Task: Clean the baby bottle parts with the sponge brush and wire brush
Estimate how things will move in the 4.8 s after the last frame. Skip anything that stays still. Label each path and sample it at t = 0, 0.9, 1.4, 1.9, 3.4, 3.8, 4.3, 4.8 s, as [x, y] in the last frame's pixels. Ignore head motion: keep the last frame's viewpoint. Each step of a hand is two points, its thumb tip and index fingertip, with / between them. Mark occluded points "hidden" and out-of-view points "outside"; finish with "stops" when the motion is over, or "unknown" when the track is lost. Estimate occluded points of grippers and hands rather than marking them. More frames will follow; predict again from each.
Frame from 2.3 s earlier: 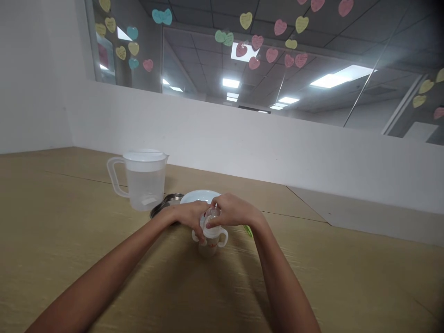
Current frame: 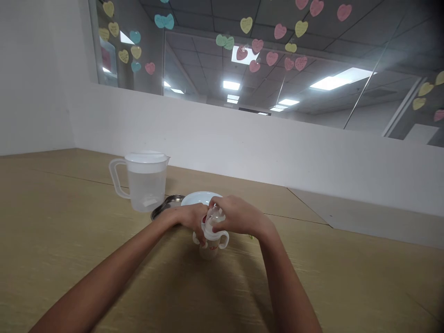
clear bottle cap: [215, 218] [220, 206] [218, 211] hidden hidden hidden hidden hidden
white bottle collar ring: [214, 229] [214, 229] [214, 229] [214, 229] [214, 227] [216, 227] [220, 217] [231, 190]
clear silicone nipple: [215, 219] [215, 219] [215, 219] [215, 219] [217, 220] [217, 220] [222, 210] [238, 187]
weighted bottle straw: hidden hidden hidden hidden hidden hidden [214, 229] [220, 208]
left hand: [203, 247]/[214, 229] [203, 247]/[213, 225] [204, 247]/[211, 227] [204, 247]/[212, 226] [206, 248]/[216, 228] [205, 248]/[216, 228] [204, 247]/[222, 227] [227, 198]/[230, 199]
right hand: [217, 228]/[212, 213] [224, 210]/[217, 202] [220, 214]/[213, 211] [217, 214]/[211, 210] [219, 237]/[209, 223] [220, 218]/[217, 222] [230, 207]/[219, 211] [246, 188]/[235, 186]

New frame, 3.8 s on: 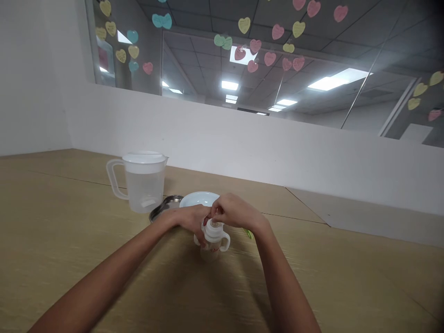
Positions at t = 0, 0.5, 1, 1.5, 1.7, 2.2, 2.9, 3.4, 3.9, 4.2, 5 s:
white bottle collar ring: [214, 228] [219, 217] [229, 191] [239, 183] [236, 185] [235, 186] [233, 189] [230, 191] [228, 193] [220, 192] [209, 199]
clear silicone nipple: [216, 220] [221, 211] [236, 188] [246, 180] [243, 182] [242, 183] [240, 186] [236, 188] [234, 189] [224, 189] [215, 197]
weighted bottle straw: hidden [213, 230] [218, 209] [208, 194] [206, 198] [206, 208] [209, 217] [208, 218] [206, 218] hidden hidden
left hand: [204, 249]/[215, 228] [203, 248]/[220, 228] [225, 199]/[229, 200] [211, 196]/[210, 198] [208, 201]/[206, 203] [207, 211]/[204, 210] [207, 218]/[204, 216] [209, 217]/[201, 218] [213, 184]/[216, 186] [228, 203]/[230, 181] [214, 212]/[224, 195]
right hand: [219, 219]/[216, 223] [229, 208]/[218, 212] [244, 188]/[234, 187] [254, 180]/[247, 178] [251, 181]/[243, 180] [250, 183]/[242, 182] [248, 186]/[239, 185] [244, 188]/[235, 185] [238, 188]/[232, 188] [229, 185]/[224, 184] [211, 192]/[214, 205]

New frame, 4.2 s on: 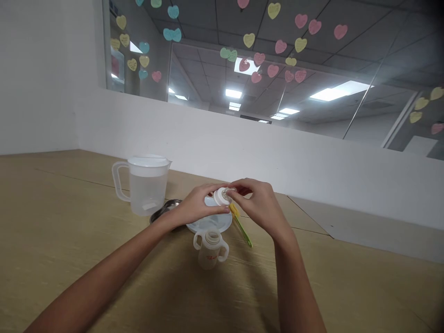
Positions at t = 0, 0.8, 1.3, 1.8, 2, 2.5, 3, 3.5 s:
white bottle collar ring: [222, 197] [211, 204] [209, 206] [202, 204] [203, 192] [196, 199] [195, 207] [193, 212]
clear silicone nipple: [227, 194] [217, 202] [214, 205] [235, 203] [253, 199] [220, 209] [217, 215] [215, 217]
left hand: [230, 209]/[232, 187] [215, 217]/[226, 201] [210, 223]/[223, 204] [200, 224]/[216, 203] [203, 209]/[213, 191] [197, 204]/[200, 194] [194, 213]/[198, 206] [192, 215]/[196, 207]
right hand: [231, 191]/[226, 190] [214, 197]/[216, 211] [212, 199]/[218, 215] [231, 195]/[237, 212] [256, 186]/[258, 207] [221, 211]/[221, 210] [216, 215]/[218, 212] [215, 218]/[216, 216]

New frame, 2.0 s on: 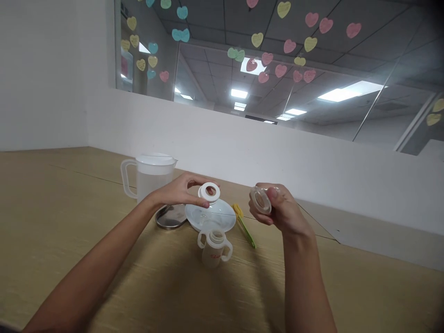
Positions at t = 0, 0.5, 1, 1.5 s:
white bottle collar ring: [210, 191] [200, 198] [200, 206] [198, 211]
clear silicone nipple: [260, 200] [224, 209] [220, 215] [219, 217]
left hand: [210, 208]/[219, 191] [201, 203]/[205, 194] [198, 212]/[202, 206] [196, 214]/[200, 207]
right hand: [264, 187]/[265, 208] [225, 211]/[225, 210] [220, 215]/[222, 212] [218, 218]/[220, 216]

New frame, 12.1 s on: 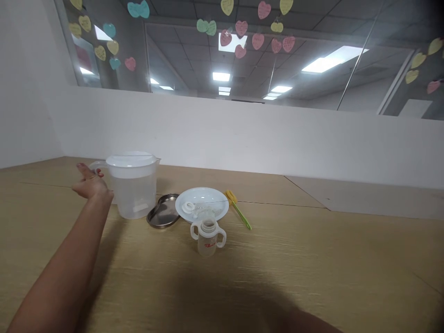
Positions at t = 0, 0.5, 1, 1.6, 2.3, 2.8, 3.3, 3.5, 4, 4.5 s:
weighted bottle straw: [204, 212] [204, 212] [204, 212] [208, 212] [212, 212] [211, 180] [207, 177] [201, 173] [199, 176] [200, 177]
yellow sponge brush with green handle: [237, 208] [237, 208] [237, 208] [238, 210] [252, 198] [227, 188] [221, 188] [221, 195] stops

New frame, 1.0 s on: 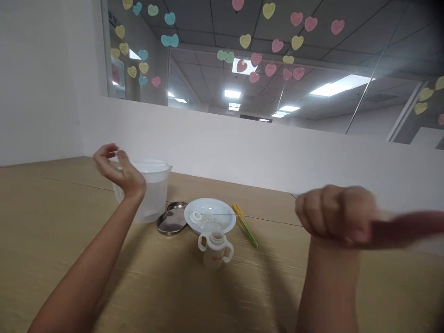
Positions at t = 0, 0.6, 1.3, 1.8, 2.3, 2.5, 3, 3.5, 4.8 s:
weighted bottle straw: [211, 223] [215, 223] [219, 223] [222, 192] [219, 188] [214, 185] [211, 187] [212, 188] [209, 186]
yellow sponge brush with green handle: [244, 224] [245, 224] [260, 214] [238, 201] [233, 200] [233, 207] [234, 207] stops
left hand: [120, 156]/[119, 151] [216, 217]/[216, 217] [220, 220]/[218, 222] [223, 196]/[221, 199] [217, 190]/[217, 192] [212, 187]/[211, 192] [209, 192]/[207, 193] [209, 192]/[208, 196] [210, 187]/[202, 192]
right hand: [402, 207]/[336, 232] [244, 223]/[249, 227] [258, 219]/[259, 220] [242, 209]/[241, 214] [236, 208]/[237, 216] [237, 213]/[239, 222] [239, 213]/[243, 225] [243, 215]/[245, 226] [242, 211]/[246, 223]

